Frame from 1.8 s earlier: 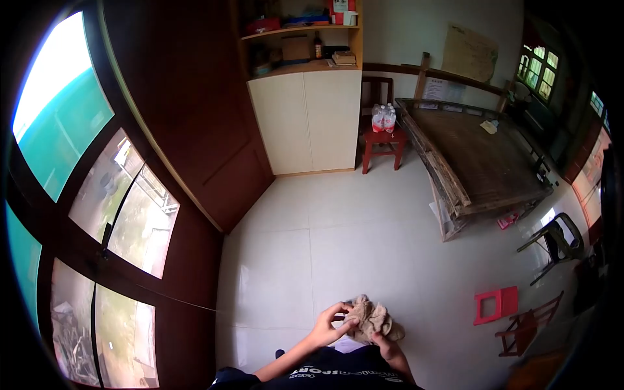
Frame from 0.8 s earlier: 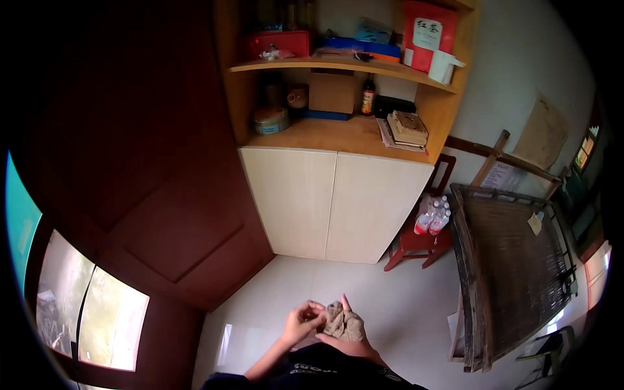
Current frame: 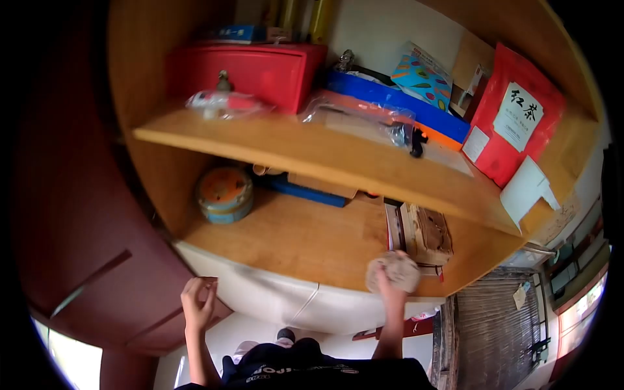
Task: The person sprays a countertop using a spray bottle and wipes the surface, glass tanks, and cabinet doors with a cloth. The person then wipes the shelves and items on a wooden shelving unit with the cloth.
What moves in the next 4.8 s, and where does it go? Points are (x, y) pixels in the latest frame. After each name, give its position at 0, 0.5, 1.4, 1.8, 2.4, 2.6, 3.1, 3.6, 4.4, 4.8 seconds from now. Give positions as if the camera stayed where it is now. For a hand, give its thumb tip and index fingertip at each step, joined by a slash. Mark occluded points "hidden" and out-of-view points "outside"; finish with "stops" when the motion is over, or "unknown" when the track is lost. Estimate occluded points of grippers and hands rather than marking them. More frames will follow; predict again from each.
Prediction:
beige cleaning cloth: (392, 274) (357, 250) (312, 246) (261, 235) (281, 233) (246, 229) (312, 246) (267, 243) (346, 240) (286, 226)
blue fruit-print packet: (423, 78) (423, 78) (423, 78) (423, 78) (404, 54) (411, 57) (462, 81) (453, 77) (424, 124) (424, 124)
left hand: (215, 287)/(214, 283) (225, 237)/(222, 237) (227, 239)/(224, 239) (272, 250)/(269, 222) (292, 249)/(293, 241) (255, 242)/(255, 234) (326, 258)/(327, 253) (275, 259)/(275, 256) (348, 259)/(349, 256) (294, 236)/(296, 233)
right hand: (380, 269)/(393, 257) (343, 246)/(356, 237) (308, 238)/(318, 233) (258, 270)/(256, 232) (388, 65)/(394, 58) (397, 73)/(400, 67) (490, 67)/(491, 60) (489, 69)/(489, 64) (476, 47)/(476, 42) (460, 214)/(465, 199)

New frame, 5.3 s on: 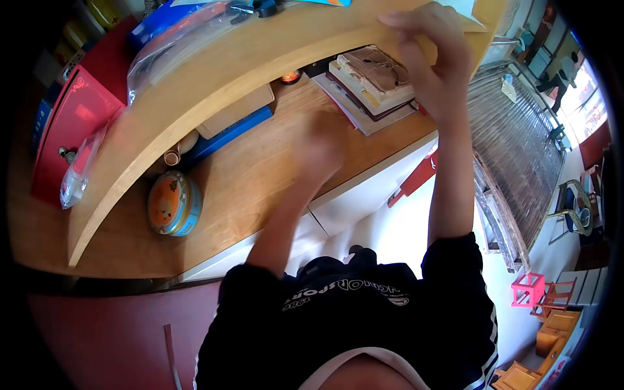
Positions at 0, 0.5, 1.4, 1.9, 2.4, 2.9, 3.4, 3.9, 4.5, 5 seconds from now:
beige cleaning cloth: (322, 138) (333, 170) (135, 218) (86, 181) (442, 16) (391, 152) (281, 200) (284, 189) (249, 223) (200, 258)
left hand: (336, 154)/(335, 148) (347, 176)/(347, 174) (148, 262)/(144, 269) (90, 218)/(93, 236) (490, 41)/(486, 30) (403, 144)/(402, 130) (232, 246)/(229, 237) (228, 239)/(229, 235) (232, 270)/(229, 264) (184, 302)/(180, 297)
right hand: (415, 37)/(393, 19) (452, 29)/(443, 27) (467, 26)/(458, 23) (457, 21)/(451, 25) (503, 81)/(500, 62) (406, 144)/(401, 118) (263, 179)/(253, 174) (295, 170)/(290, 164) (243, 214)/(235, 212) (192, 248)/(185, 249)

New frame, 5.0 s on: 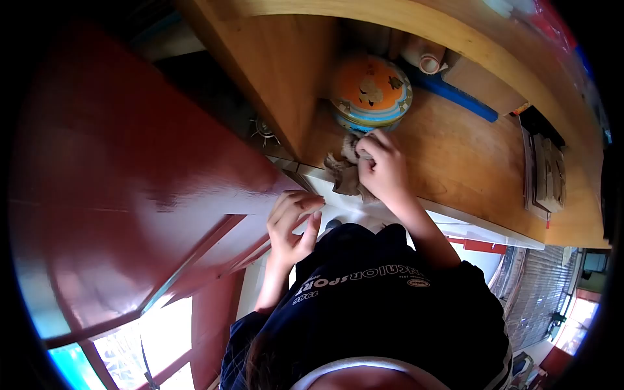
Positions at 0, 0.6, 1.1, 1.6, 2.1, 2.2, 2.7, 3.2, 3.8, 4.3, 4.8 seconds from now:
beige cleaning cloth: (349, 168) (382, 173) (379, 174) (378, 178) (382, 173) (397, 174) (476, 168) (485, 165) stops
round orange and blue tin: (370, 94) (367, 87) (366, 88) (367, 89) (367, 88) (368, 91) (358, 90) (365, 108) hidden hidden (360, 107)
left hand: (318, 211)/(318, 201) (398, 125)/(397, 107) (396, 125)/(398, 104) (395, 117)/(390, 95) (400, 120)/(398, 93) (405, 118)/(410, 94) (398, 107)/(407, 88) (408, 111)/(416, 106) (402, 122)/(412, 120) (400, 126)/(404, 119) (408, 107)/(411, 98)
right hand: (368, 158)/(363, 153) (405, 142)/(414, 108) (402, 143)/(409, 111) (394, 145)/(409, 114) (404, 147)/(412, 120) (420, 152)/(422, 133) (491, 156)/(494, 137) (439, 153)/(434, 133) (396, 155)/(394, 119) (393, 153)/(392, 118) (407, 153)/(406, 118)

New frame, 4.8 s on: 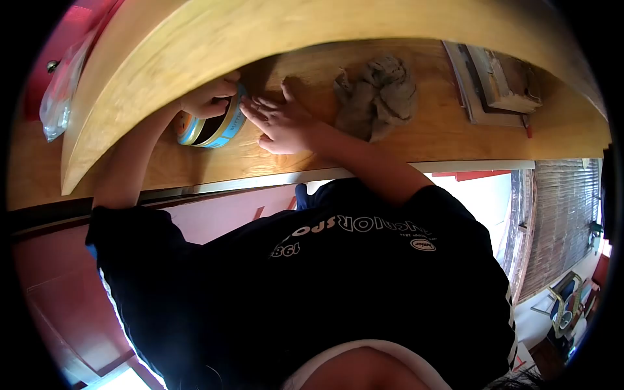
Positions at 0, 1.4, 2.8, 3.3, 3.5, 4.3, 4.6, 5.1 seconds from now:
beige cleaning cloth: (376, 96) (278, 112) (210, 107) (247, 117) (276, 99) (237, 100) (246, 122) (249, 97)
round orange and blue tin: (211, 119) (197, 116) (221, 135) (232, 119) (234, 119) (231, 128) (225, 128) (225, 126)
left hand: (220, 105)/(217, 96) (235, 115)/(218, 92) (238, 158)/(195, 134) (256, 152)/(210, 129) (260, 153)/(214, 130) (258, 153)/(212, 133) (258, 154)/(205, 134) (260, 149)/(199, 136)
right hand: (260, 136)/(244, 105) (277, 103)/(263, 83) (195, 103)/(192, 89) (248, 113)/(237, 104) (270, 93)/(260, 87) (227, 96)/(228, 85) (237, 123)/(230, 112) (241, 89)/(241, 79)

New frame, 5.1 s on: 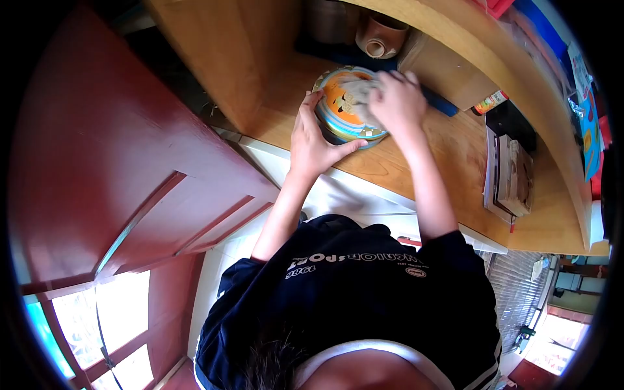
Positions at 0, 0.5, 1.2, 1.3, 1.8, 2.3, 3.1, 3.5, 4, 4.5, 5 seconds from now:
beige cleaning cloth: (365, 97) (325, 115) (356, 107) (333, 88) (346, 136) (377, 122) (461, 177) (426, 139) (319, 141) (324, 144) (328, 159)
round orange and blue tin: (351, 105) (332, 106) (301, 134) (283, 144) (269, 114) (312, 106) (316, 83) (316, 77) stops
dark red wooden door: (117, 166) (117, 166) (117, 166) (117, 166) (117, 166) (117, 166) (117, 166) (117, 166) (117, 166) (84, 177) (131, 273)
left hand: (365, 144)/(316, 95) (350, 147)/(302, 105) (308, 188)/(266, 133) (281, 207)/(240, 143) (219, 167)/(241, 124) (264, 143)/(297, 112) (334, 118)/(309, 82) (334, 108)/(305, 73) (254, 154)/(245, 135) (250, 183)/(240, 156) (267, 238)/(265, 223)
right hand: (378, 90)/(379, 82) (338, 107)/(334, 90) (352, 97)/(357, 88) (328, 88)/(331, 80) (345, 126)/(346, 116) (374, 123)/(380, 107) (469, 175)/(475, 162) (426, 136)/(431, 125) (319, 162)/(316, 148) (327, 160)/(324, 146) (332, 165)/(327, 149)

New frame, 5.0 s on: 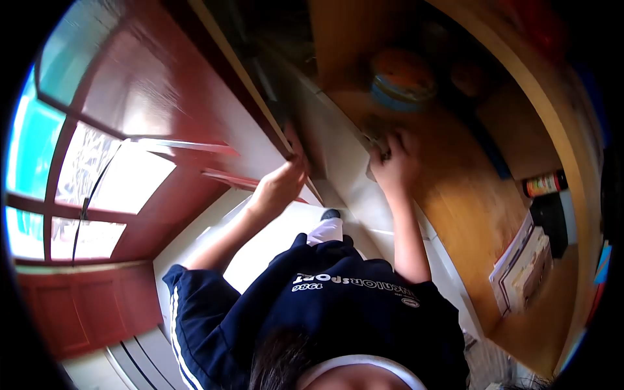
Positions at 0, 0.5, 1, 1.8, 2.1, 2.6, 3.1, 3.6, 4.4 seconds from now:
beige cleaning cloth: (378, 141) (378, 152) (377, 158) (377, 135) (443, 174) (460, 179) stops
dark red wooden door: (180, 102) (106, 217) (111, 175) stops
small brass ship-wheel ornament: (314, 62) (314, 62) (314, 62) (305, 50) (301, 50) (295, 49) (300, 45) stops
left hand: (292, 180)/(299, 166) (260, 262)/(263, 258) (299, 111)/(288, 101) (295, 54)/(296, 53) (290, 57)/(292, 53) (284, 54)/(287, 51) (288, 49)/(288, 48) (268, 60)/(287, 63) (280, 52)/(286, 55)
right hand: (379, 148)/(382, 133) (376, 149)/(382, 133) (376, 152)/(384, 139) (387, 149)/(389, 134) (447, 179)/(455, 169) (468, 186)/(475, 179) stops

